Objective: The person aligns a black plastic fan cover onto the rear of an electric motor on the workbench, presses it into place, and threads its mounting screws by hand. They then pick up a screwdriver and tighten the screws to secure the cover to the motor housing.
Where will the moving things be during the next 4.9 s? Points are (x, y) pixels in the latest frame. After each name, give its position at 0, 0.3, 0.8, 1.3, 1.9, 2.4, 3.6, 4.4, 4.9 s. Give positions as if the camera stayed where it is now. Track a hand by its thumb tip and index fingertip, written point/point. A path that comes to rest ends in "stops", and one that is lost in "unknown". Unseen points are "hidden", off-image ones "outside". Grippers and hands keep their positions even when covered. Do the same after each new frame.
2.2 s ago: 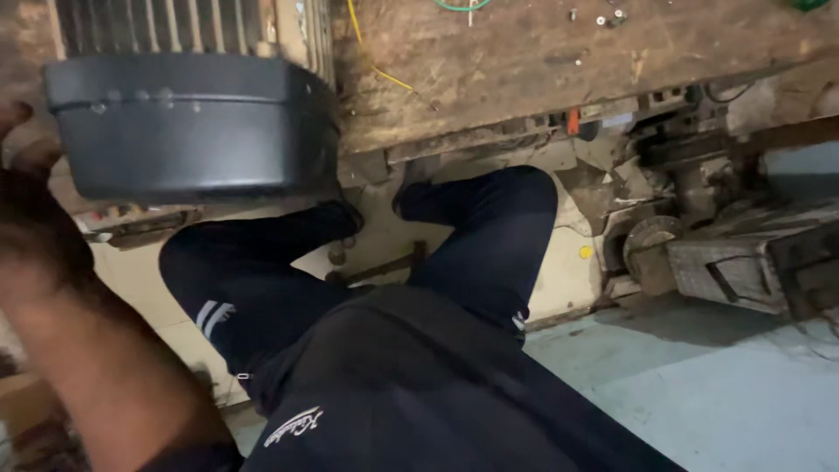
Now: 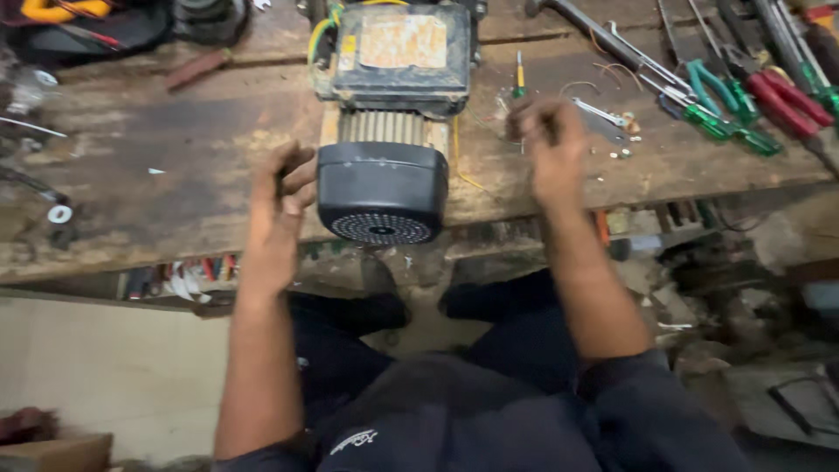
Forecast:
black plastic fan cover: (381, 191) (387, 192) (398, 190) (387, 204) (388, 202) (388, 200) (398, 189) stops
small silver screw: hidden (455, 181) (438, 179) (435, 180) (439, 175) (436, 171) (451, 173) (448, 170) (446, 165)
left hand: (294, 202)/(286, 143) (390, 243)/(346, 152) (405, 235)/(408, 140) (398, 242)/(390, 152) (401, 241)/(394, 152) (405, 237)/(397, 151) (405, 236)/(410, 143) stops
right hand: (506, 128)/(509, 121) (476, 193)/(476, 182) (451, 190)/(455, 175) (443, 186)/(449, 172) (445, 183)/(450, 166) (448, 181)/(446, 166) (459, 184)/(462, 165) (453, 177)/(455, 163) (448, 169)/(459, 169)

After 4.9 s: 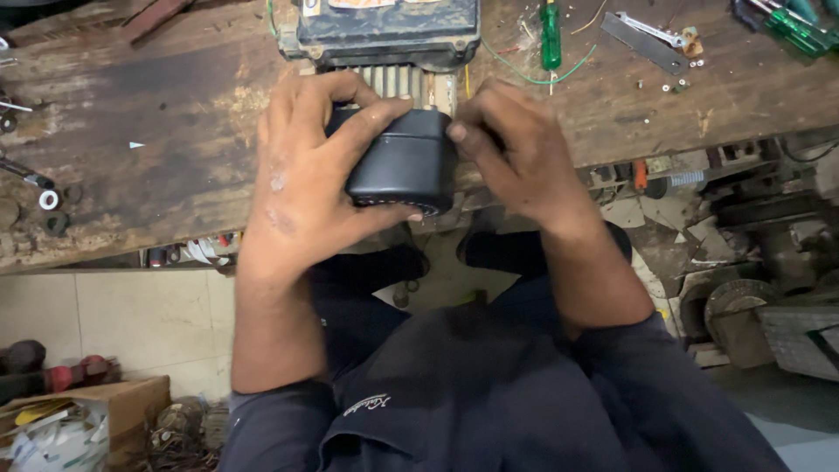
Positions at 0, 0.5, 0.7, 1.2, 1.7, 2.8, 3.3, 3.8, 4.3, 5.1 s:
black plastic fan cover: (393, 159) (393, 160) (392, 160) (394, 159) (389, 162) (388, 161) (377, 161) stops
left hand: (404, 215)/(403, 104) (406, 214)/(402, 105) (406, 216)/(402, 105) (405, 215)/(401, 105) (405, 217)/(400, 108) (405, 217)/(401, 107) (383, 214)/(281, 116) (374, 213)/(291, 122) (372, 213)/(291, 122) (383, 210)/(319, 102)

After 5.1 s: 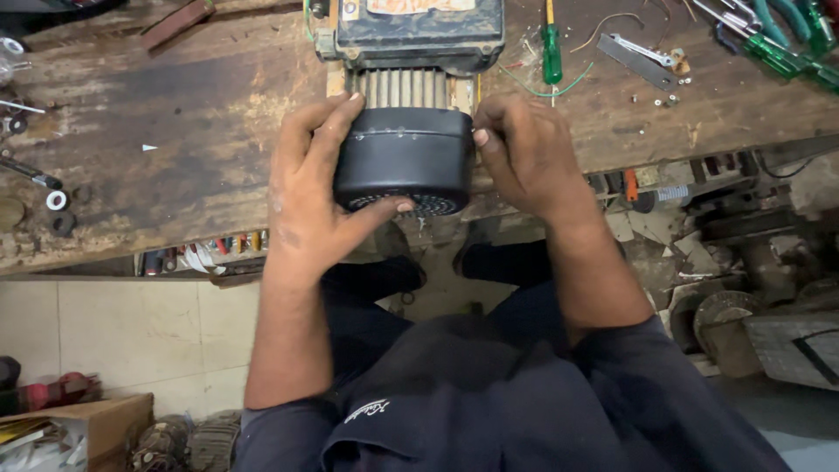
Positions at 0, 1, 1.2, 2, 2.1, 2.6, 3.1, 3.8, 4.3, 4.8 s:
small silver screw: (473, 130) (475, 131) (476, 128) (474, 131) (474, 131) (470, 123) (470, 129) (461, 134) (454, 142) hidden
left hand: (407, 205)/(355, 100) (409, 204)/(357, 101) (410, 205)/(356, 102) (407, 204)/(356, 101) (409, 204)/(356, 102) (409, 203)/(355, 106) (406, 204)/(355, 104) (407, 205)/(351, 110) (398, 217)/(333, 121) (395, 221)/(331, 123)
right hand: (479, 129)/(488, 116) (481, 129)/(490, 116) (478, 124)/(485, 119) (480, 131)/(485, 120) (480, 128)/(485, 117) (475, 119)/(485, 118) (477, 136)/(483, 117) (510, 102)/(520, 108) (477, 146)/(484, 125) (491, 142)/(479, 123)

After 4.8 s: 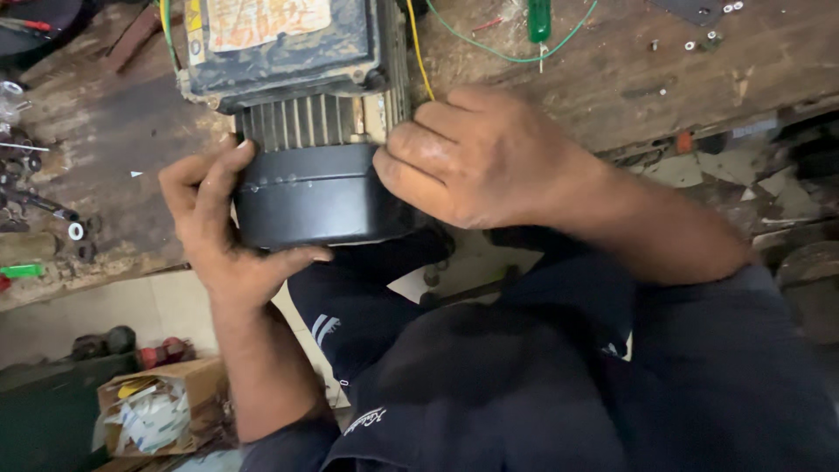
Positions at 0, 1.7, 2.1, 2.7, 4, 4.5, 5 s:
flat grey metal blade: (688, 9) (615, 26) (608, 33) stops
left hand: (333, 254)/(245, 158) (337, 246)/(251, 153) (338, 251)/(251, 152) (353, 245)/(308, 185) (385, 234)/(352, 181) stops
right hand: (412, 167)/(389, 149) (664, 1)/outside unknown

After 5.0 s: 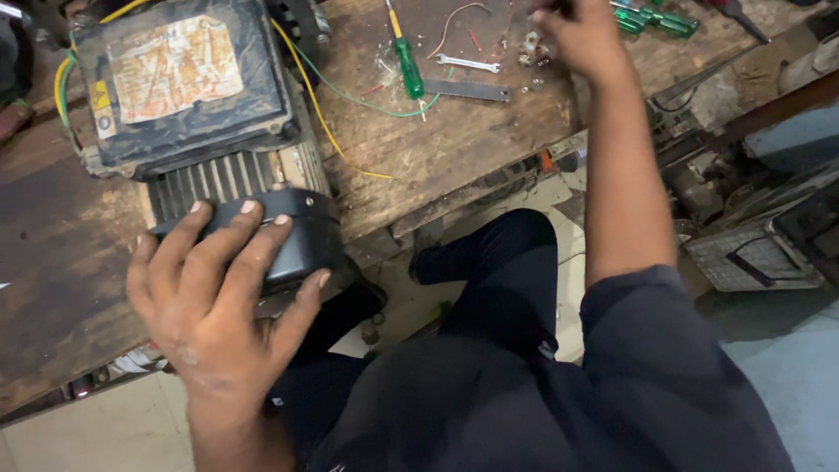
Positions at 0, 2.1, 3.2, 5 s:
electric motor with finned housing: (203, 102) (184, 93) (133, 115) (225, 193)
black plastic fan cover: (252, 244) (267, 231) (231, 252) (363, 195)
left hand: (322, 270)/(280, 224) (120, 11)/(110, 17) unknown
right hand: (538, 22)/(541, 9) (204, 8)/outside (192, 33)/(201, 22) (369, 64)/(368, 39)

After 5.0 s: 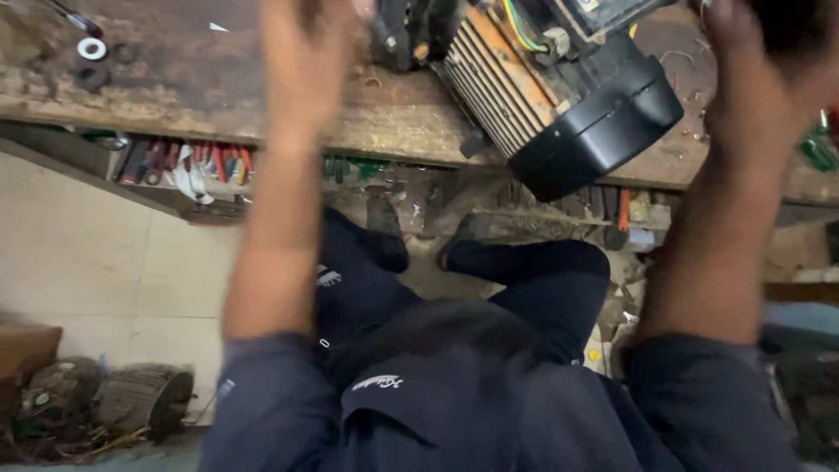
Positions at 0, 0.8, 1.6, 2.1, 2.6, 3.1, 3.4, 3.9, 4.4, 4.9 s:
black plastic fan cover: (598, 127) (631, 149) (653, 136) (646, 119) (614, 118) (601, 120) (593, 122) (584, 123) (587, 124) (594, 118)
small silver screw: hidden (575, 150) (556, 135) (553, 136) (556, 135) (553, 134) (555, 136) (554, 143) (548, 140) (550, 136)
right hand: (717, 26)/(729, 9) (572, 155)/(571, 150) (575, 150)/(569, 138) (576, 154)/(585, 141) (556, 146)/(598, 136) (544, 156)/(610, 139) (549, 170)/(620, 146) (549, 180)/(616, 157) (548, 184)/(610, 157) (555, 163)/(582, 143)

